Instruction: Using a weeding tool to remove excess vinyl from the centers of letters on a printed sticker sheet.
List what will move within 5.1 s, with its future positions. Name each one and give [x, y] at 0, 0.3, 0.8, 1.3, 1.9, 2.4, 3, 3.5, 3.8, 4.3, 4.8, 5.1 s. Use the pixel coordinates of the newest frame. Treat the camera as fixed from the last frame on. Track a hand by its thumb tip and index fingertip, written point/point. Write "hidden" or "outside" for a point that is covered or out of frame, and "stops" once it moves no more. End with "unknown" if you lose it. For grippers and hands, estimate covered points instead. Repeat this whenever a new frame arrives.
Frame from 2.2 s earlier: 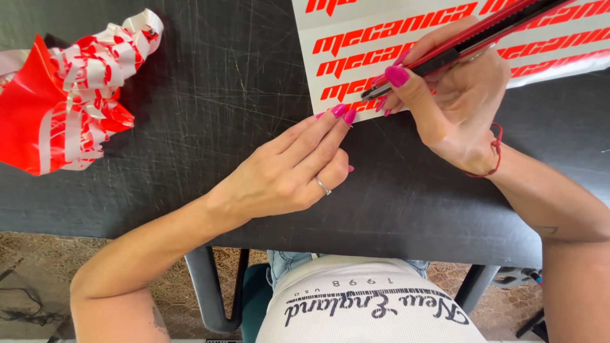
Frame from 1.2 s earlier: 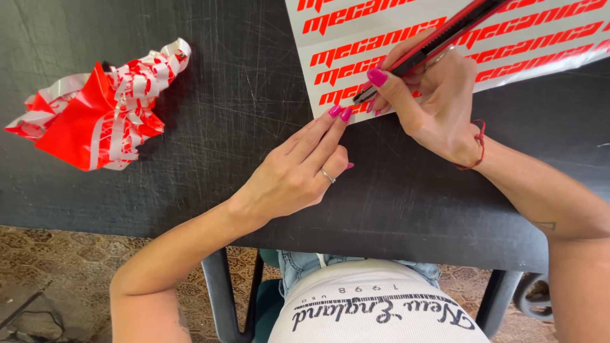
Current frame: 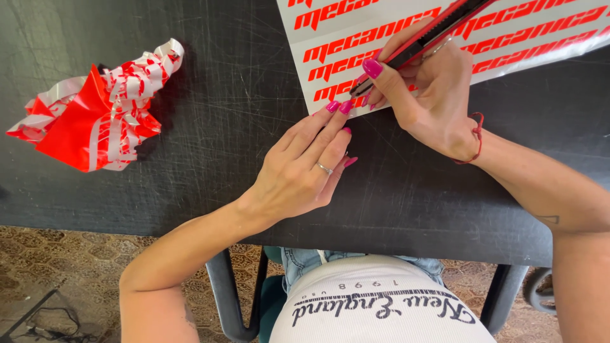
red and black utility knife: [431, 34] [432, 33] [457, 101] [418, 24] [423, 24] [428, 25] [426, 23] [458, 43] [405, 14] [404, 16] [401, 18] [397, 18]
left hand: [350, 150]/[347, 132] [344, 148]/[342, 134] [323, 121]/[326, 116] [336, 134]/[327, 141] [336, 126]/[335, 121] [337, 126]/[336, 120] [347, 136]/[344, 115] [308, 106]/[276, 104] [296, 103]/[277, 103] [322, 118]/[315, 118] [315, 117]/[311, 112] [312, 116]/[312, 112]
right hand: [368, 60]/[382, 64] [368, 61]/[377, 74] [367, 110]/[375, 133] [357, 41]/[369, 57] [364, 40]/[371, 63] [363, 42]/[371, 69] [366, 43]/[374, 52] [362, 61]/[368, 80] [355, 24]/[360, 55] [351, 30]/[361, 48] [354, 29]/[381, 87] [350, 33]/[371, 77]

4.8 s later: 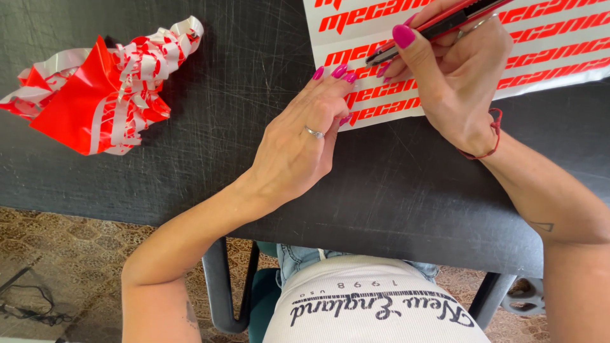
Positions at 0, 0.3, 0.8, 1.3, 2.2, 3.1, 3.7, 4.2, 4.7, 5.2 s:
red and black utility knife: [453, 19] [448, 19] [448, 21] [462, 16] [469, 4] outside [461, 1] outside outside outside
left hand: [341, 115]/[343, 110] [340, 114]/[344, 111] [339, 113]/[344, 110] [357, 122]/[357, 97] [289, 68]/[274, 71] [316, 94]/[328, 96] [318, 94]/[328, 96] [336, 94]/[351, 87] [351, 87]/[357, 81] [346, 66]/[376, 33]
right hand: [399, 26]/[418, 90] [394, 30]/[409, 79] [394, 30]/[413, 87] [397, 24]/[403, 40] [414, 4]/[425, 10] outside/[405, 15] [402, 0]/[411, 15] outside/[414, 4] outside outside

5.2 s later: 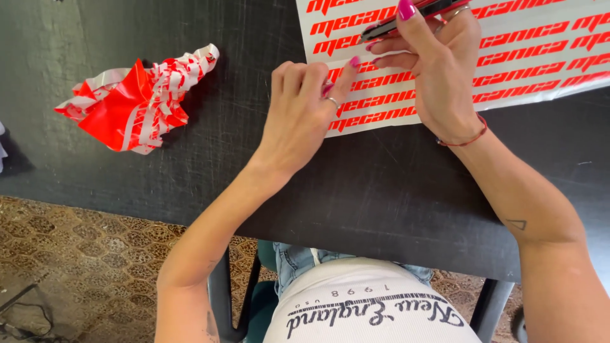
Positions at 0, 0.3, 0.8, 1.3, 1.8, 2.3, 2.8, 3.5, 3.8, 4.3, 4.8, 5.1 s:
red and black utility knife: [429, 10] outside [152, 59] [181, 191] [175, 192] [181, 182] [184, 151] [170, 90] [217, 145] [185, 127] [166, 127] [153, 123]
crumpled red and white vinyl wad: [136, 103] [136, 103] [136, 103] [136, 103] [136, 103] [136, 103] [136, 103] [134, 98] [155, 106] [143, 104] [137, 104] [126, 113]
left hand: [332, 85]/[350, 58] [214, 108]/[215, 92] [140, 122]/[141, 131] [71, 170]/[108, 125] [80, 176]/[117, 135] [84, 173]/[121, 135] [123, 139]/[119, 133] [104, 118]/[115, 121] [156, 133]/[149, 120] [154, 128]/[110, 91] [122, 130]/[116, 133] [119, 172]/[49, 155]
right hand: [397, 8]/[395, 16] [402, 1]/[399, 25] [103, 96]/[129, 77] [158, 169]/[149, 179] [153, 177]/[150, 179] [157, 162]/[140, 165] [149, 129]/[140, 131] [128, 82]/[126, 72] [183, 131]/[182, 125] [149, 118]/[156, 105] [127, 119]/[131, 109] [115, 124]/[117, 117]

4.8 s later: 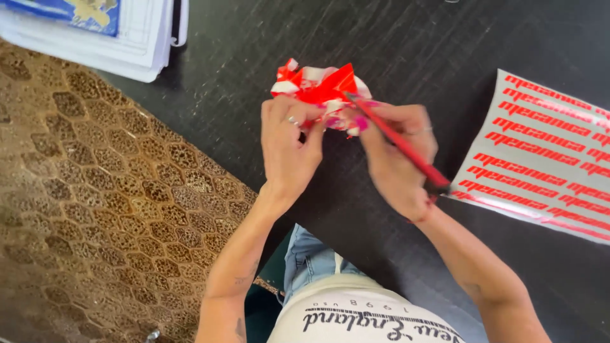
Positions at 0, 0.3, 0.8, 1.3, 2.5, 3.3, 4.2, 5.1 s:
red and black utility knife: [398, 143] [389, 134] [448, 127] [460, 115] outside outside outside outside
white sticker sheet with red lettering: [548, 157] [548, 157] [548, 157] [548, 157] [587, 196] [588, 217] outside outside
left hand: [323, 115]/[322, 116] [305, 149]/[290, 112] [320, 116]/[326, 124] [258, 90]/[321, 85] [522, 246]/[570, 210] [508, 262]/[566, 238] [582, 178]/outside [579, 178]/outside
right hand: [362, 117]/[374, 113] [349, 116]/[360, 113] [407, 108]/[409, 105] [421, 99]/[422, 93] outside outside outside outside

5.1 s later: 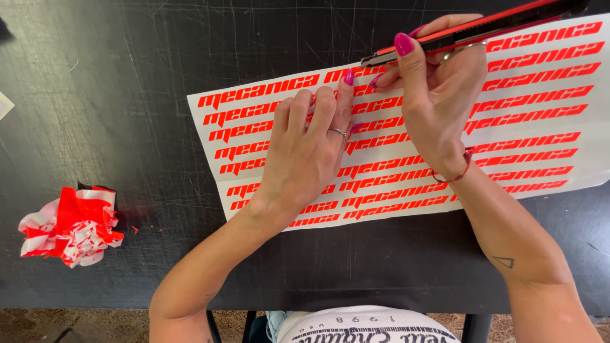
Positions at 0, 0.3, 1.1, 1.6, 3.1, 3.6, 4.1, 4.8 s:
red and black utility knife: [477, 31] [477, 33] [481, 34] [495, 47] [479, 50] [469, 53] [472, 74] [464, 71]
left hand: [347, 116]/[349, 80] [347, 117]/[348, 79] [348, 118]/[356, 66] [348, 91]/[338, 89] [362, 146]/[357, 119] [352, 125]/[362, 83] [355, 159]/[351, 155] [357, 156]/[350, 149]
right hand: [401, 33]/[418, 39] [399, 34]/[418, 41] [409, 35]/[426, 41] [419, 48]/[435, 46] [402, 52]/[423, 54] [412, 48]/[426, 54] [400, 80]/[415, 80] [393, 75]/[407, 81]

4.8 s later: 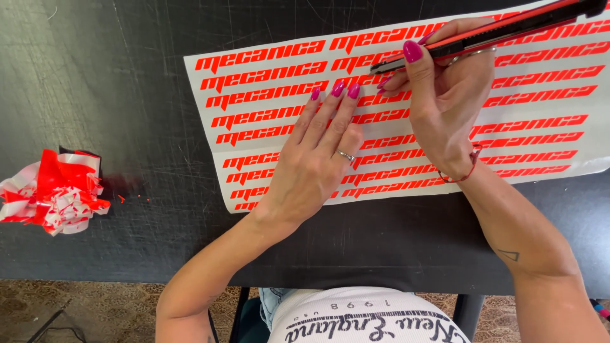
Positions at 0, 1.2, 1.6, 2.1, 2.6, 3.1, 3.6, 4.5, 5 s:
red and black utility knife: [486, 35] [494, 37] [527, 53] [485, 65] [482, 65] [489, 67] [514, 91] [541, 200] [453, 285]
small red vinyl letter piece: hidden hidden hidden [366, 98] [366, 98] [370, 98] [360, 132] outside hidden
left hand: [362, 131]/[356, 123] [358, 113]/[368, 74] [344, 106]/[349, 102] [361, 144]/[360, 136] [361, 144]/[364, 127] [355, 128]/[363, 100] [357, 126]/[356, 124] outside/[337, 295] [377, 257]/[311, 229]
right hand: [409, 38]/[422, 48] [419, 38]/[431, 46] [455, 51]/[462, 45] [410, 68]/[425, 70] [408, 69]/[423, 70] [415, 70]/[431, 74] [429, 97]/[442, 89] [567, 208]/[564, 158] [408, 245]/[384, 242]

